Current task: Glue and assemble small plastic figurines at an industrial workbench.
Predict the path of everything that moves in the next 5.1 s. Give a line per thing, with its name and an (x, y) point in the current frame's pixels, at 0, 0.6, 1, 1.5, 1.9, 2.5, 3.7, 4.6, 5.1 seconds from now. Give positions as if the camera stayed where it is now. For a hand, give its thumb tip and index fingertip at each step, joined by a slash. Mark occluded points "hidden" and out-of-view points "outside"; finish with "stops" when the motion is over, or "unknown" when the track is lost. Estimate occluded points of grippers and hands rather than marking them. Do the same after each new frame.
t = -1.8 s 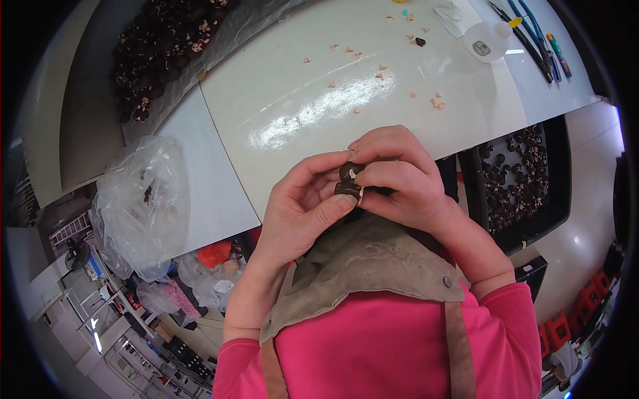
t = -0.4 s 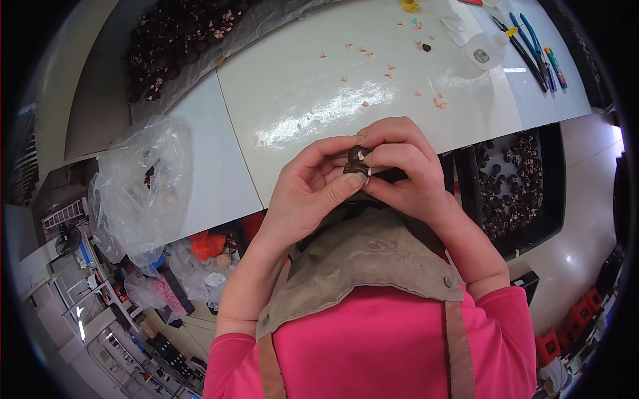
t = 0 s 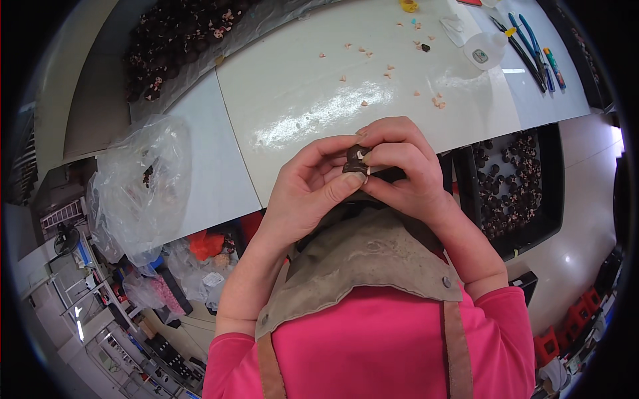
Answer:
brown monkey figurine: (355, 164) (355, 162) (356, 161) (361, 182) (372, 190) (386, 185) hidden hidden hidden
brown monkey figurine: hidden hidden hidden hidden hidden hidden (264, 27) (336, 169) (336, 172)
right hand: (358, 175)/(372, 158) (358, 175)/(371, 158) (358, 175)/(372, 156) (366, 201)/(378, 180) (369, 213)/(388, 187) (380, 213)/(398, 183) (497, 178)/(513, 187) (349, 189)/(355, 160) (345, 191)/(348, 169)

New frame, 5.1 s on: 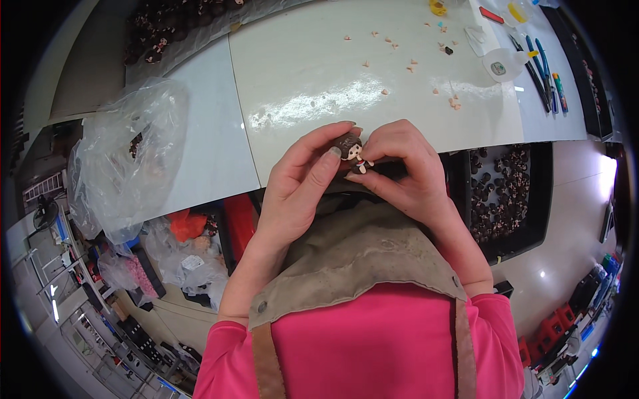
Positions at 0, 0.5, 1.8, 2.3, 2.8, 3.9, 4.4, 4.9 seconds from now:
brown monkey figurine: (352, 155) (354, 156) (346, 182) (329, 190) (342, 199) hidden (332, 181) (345, 141)
white glue bottle with yellow nozzle: (503, 64) (503, 64) (503, 64) (532, 129) (463, 211) (448, 206) (515, 65) (518, 60)
left hand: (332, 155)/(346, 125) (338, 161)/(344, 130) (321, 170)/(345, 150) (303, 180)/(331, 164) (313, 182)/(341, 178) unknown
right hand: (356, 176)/(368, 153) (358, 177)/(374, 157) (528, 89)/(545, 80) (511, 137)/(523, 109) (443, 257)/(482, 191) (430, 243)/(470, 197) (507, 71)/(508, 58) (511, 88)/(520, 77)

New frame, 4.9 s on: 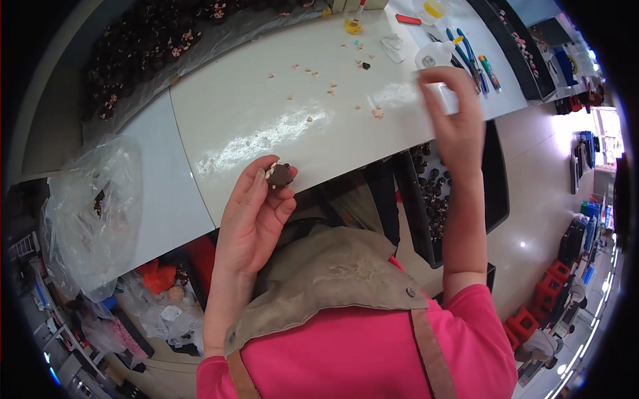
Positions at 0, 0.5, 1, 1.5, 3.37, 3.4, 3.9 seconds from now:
brown monkey figurine: (279, 176) (285, 172) (267, 172) (291, 174) (296, 182) stops
tiny peach plastic part: hidden hidden (334, 125) (307, 168) (309, 176) stops
left hand: (257, 178)/(272, 156) (265, 175)/(282, 156) (254, 174)/(268, 153) (266, 172)/(285, 156) (274, 176)/(295, 163) stops
right hand: (426, 87)/(434, 74) (364, 109)/(364, 102) (344, 130)/(346, 122) (323, 166)/(315, 155) (319, 172)/(309, 171) stops

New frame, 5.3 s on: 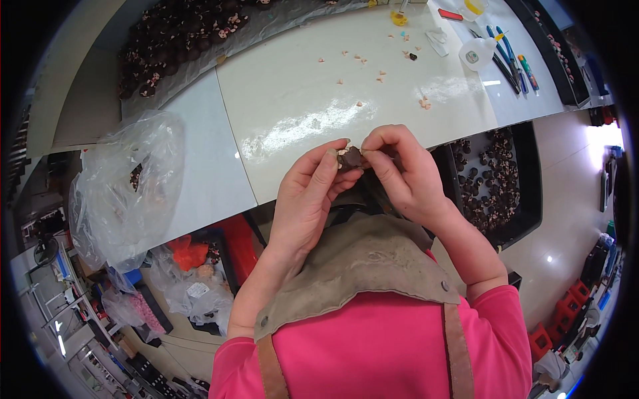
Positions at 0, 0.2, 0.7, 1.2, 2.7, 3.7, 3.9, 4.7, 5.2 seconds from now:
brown monkey figurine: (349, 159) (350, 158) (346, 157) (350, 161) (359, 178) hidden hidden hidden hidden
brown monkey figurine: hidden hidden hidden hidden hidden hidden hidden (277, 95) (315, 179)
left hand: (327, 153)/(343, 142) (326, 152)/(344, 142) (323, 152)/(341, 141) (326, 156)/(343, 143) (325, 167)/(325, 135) (192, 24)/(184, 23) (192, 28)/(186, 26) (255, 103)/(269, 88) (294, 180)/(323, 161)
right hand: (370, 156)/(369, 146) (371, 155)/(369, 146) (372, 150)/(366, 143) (370, 154)/(364, 150) (354, 205)/(353, 153) (473, 163)/(482, 155) (472, 166)/(483, 156) (384, 168)/(391, 131) (330, 199)/(324, 157)

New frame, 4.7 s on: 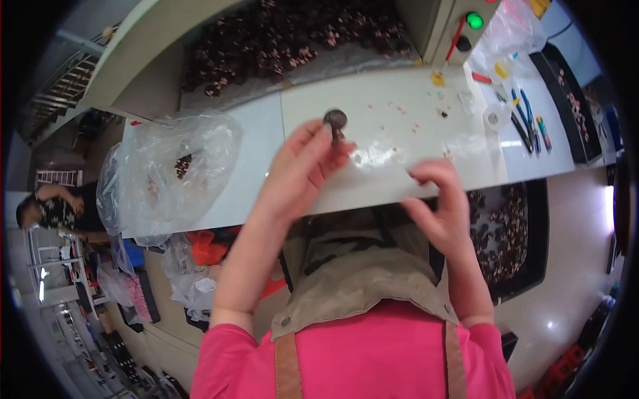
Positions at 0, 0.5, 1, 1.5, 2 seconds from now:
brown monkey figurine: (335, 127) (351, 200) (356, 210) (357, 215) (354, 216)
left hand: (319, 129)/(329, 119) (335, 197)/(360, 188) (340, 202)/(355, 184) stops
right hand: (407, 201)/(418, 172) (360, 220)/(363, 184) (361, 230)/(365, 193) (360, 232)/(365, 195) (359, 235)/(363, 196)

